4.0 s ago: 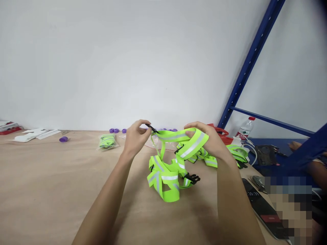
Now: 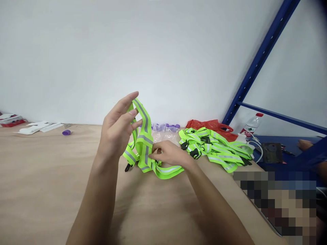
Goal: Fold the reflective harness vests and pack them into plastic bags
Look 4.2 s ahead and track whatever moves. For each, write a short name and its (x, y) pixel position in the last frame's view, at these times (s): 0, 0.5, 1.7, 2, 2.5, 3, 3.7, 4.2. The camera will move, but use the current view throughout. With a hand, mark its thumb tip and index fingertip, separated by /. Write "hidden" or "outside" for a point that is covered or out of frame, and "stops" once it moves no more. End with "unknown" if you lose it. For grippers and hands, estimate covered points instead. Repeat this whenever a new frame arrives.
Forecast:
neon green reflective harness vest: (145, 148) (168, 149) (173, 148) (168, 152) (164, 152) (153, 145) (159, 154) (159, 155)
left hand: (136, 110)/(140, 94) (138, 117)/(138, 109) (167, 132)/(169, 134) (160, 123)/(163, 123) (140, 117)/(146, 112) (129, 111)/(129, 108) (144, 126)/(150, 121) (134, 114)/(140, 129)
right hand: (150, 157)/(152, 158) (175, 124)/(176, 129) (171, 127)/(169, 135) (168, 138)/(166, 137) (173, 143)/(170, 141) (181, 144)/(174, 136) (177, 145)/(178, 143) (178, 144)/(190, 159)

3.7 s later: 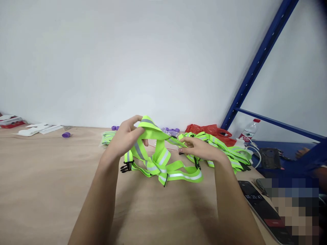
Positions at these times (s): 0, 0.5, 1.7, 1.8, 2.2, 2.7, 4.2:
neon green reflective harness vest: (159, 158) (160, 159) (168, 169) (168, 169) (169, 168) (188, 165) (171, 143)
left hand: (146, 130)/(152, 125) (137, 118)/(141, 133) (162, 139)/(166, 137) (161, 142)/(165, 137) (157, 152)/(159, 155) (177, 172)/(183, 164) (130, 135)/(131, 136)
right hand: (177, 150)/(179, 148) (178, 148)/(190, 163) (200, 124)/(192, 129) (202, 122)/(192, 129) (206, 116)/(193, 120) (228, 111)/(212, 114) (272, 121)/(256, 119)

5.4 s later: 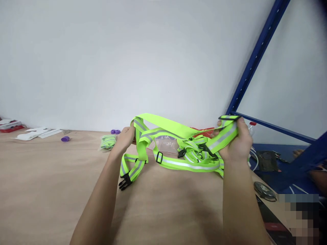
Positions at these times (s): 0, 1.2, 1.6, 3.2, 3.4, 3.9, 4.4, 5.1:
neon green reflective harness vest: (171, 136) (163, 148) (170, 155) (160, 151) (155, 153) (162, 161) (180, 166) (171, 175)
left hand: (140, 122)/(137, 134) (151, 126)/(151, 122) (155, 131)/(160, 131) (143, 123)/(136, 137) (141, 124)/(133, 136) (136, 132)/(141, 130) (139, 134)/(133, 139) (147, 136)/(144, 138)
right hand: (239, 114)/(226, 120) (193, 153)/(194, 147) (185, 150)/(180, 147) (152, 178)/(155, 171) (153, 184)/(158, 180) (193, 146)/(188, 150) (247, 126)/(233, 127) (220, 121)/(198, 124)

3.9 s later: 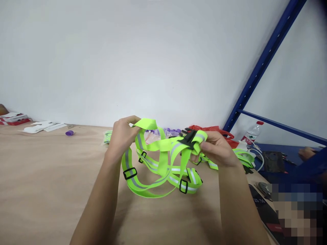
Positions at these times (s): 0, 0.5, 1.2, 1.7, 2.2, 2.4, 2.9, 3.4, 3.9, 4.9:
neon green reflective harness vest: (165, 158) (183, 164) (174, 172) (175, 171) (172, 160) (168, 164) (167, 161) (166, 162) (164, 165) (168, 152)
left hand: (139, 128)/(144, 126) (141, 130)/(135, 135) (149, 132)/(147, 134) (144, 130)/(148, 127) (156, 132)/(151, 144) (157, 128)/(160, 136) (162, 140)/(168, 135) (159, 139)/(167, 138) (161, 150)/(165, 148) (129, 109)/(131, 112)
right hand: (199, 144)/(193, 148) (260, 124)/(243, 125) (230, 118)/(205, 121) (230, 119)/(212, 121) (205, 119)/(207, 131) (193, 123)/(196, 133) (174, 135)/(177, 137) (166, 140)/(167, 139) (164, 143)/(162, 129) (184, 137)/(184, 141)

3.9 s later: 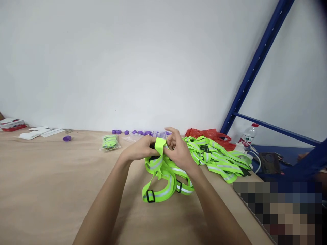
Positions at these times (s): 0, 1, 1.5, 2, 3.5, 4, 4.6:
neon green reflective harness vest: (163, 169) (167, 156) (164, 159) (176, 153) (176, 168) (166, 162) (156, 162)
left hand: (160, 154)/(164, 152) (128, 115)/(130, 117) (123, 117)/(124, 118) unknown
right hand: (163, 147)/(160, 133) (182, 141)/(182, 145) (177, 166)/(174, 171) (194, 147)/(194, 153) (189, 131)/(188, 133) (185, 145)/(180, 138) (164, 149)/(166, 152)

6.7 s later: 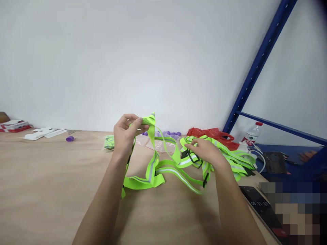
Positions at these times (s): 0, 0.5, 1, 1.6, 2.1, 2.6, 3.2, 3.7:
neon green reflective harness vest: (154, 163) (160, 171) (162, 173) (161, 157) (136, 155) (168, 165) (170, 197) (155, 157)
left hand: (144, 118)/(138, 120) (166, 131)/(162, 133) (169, 143)/(175, 135) (134, 84)/(135, 83) (94, 70)/(104, 67) (38, 94)/(56, 99) (73, 121)/(65, 134) (93, 108)/(87, 117)
right hand: (185, 144)/(190, 149) (167, 140)/(167, 129) (174, 144)/(171, 130) (210, 134)/(198, 119) (260, 133)/(248, 133) (283, 128)/(274, 132) (265, 141)/(253, 141) (235, 138)/(232, 141)

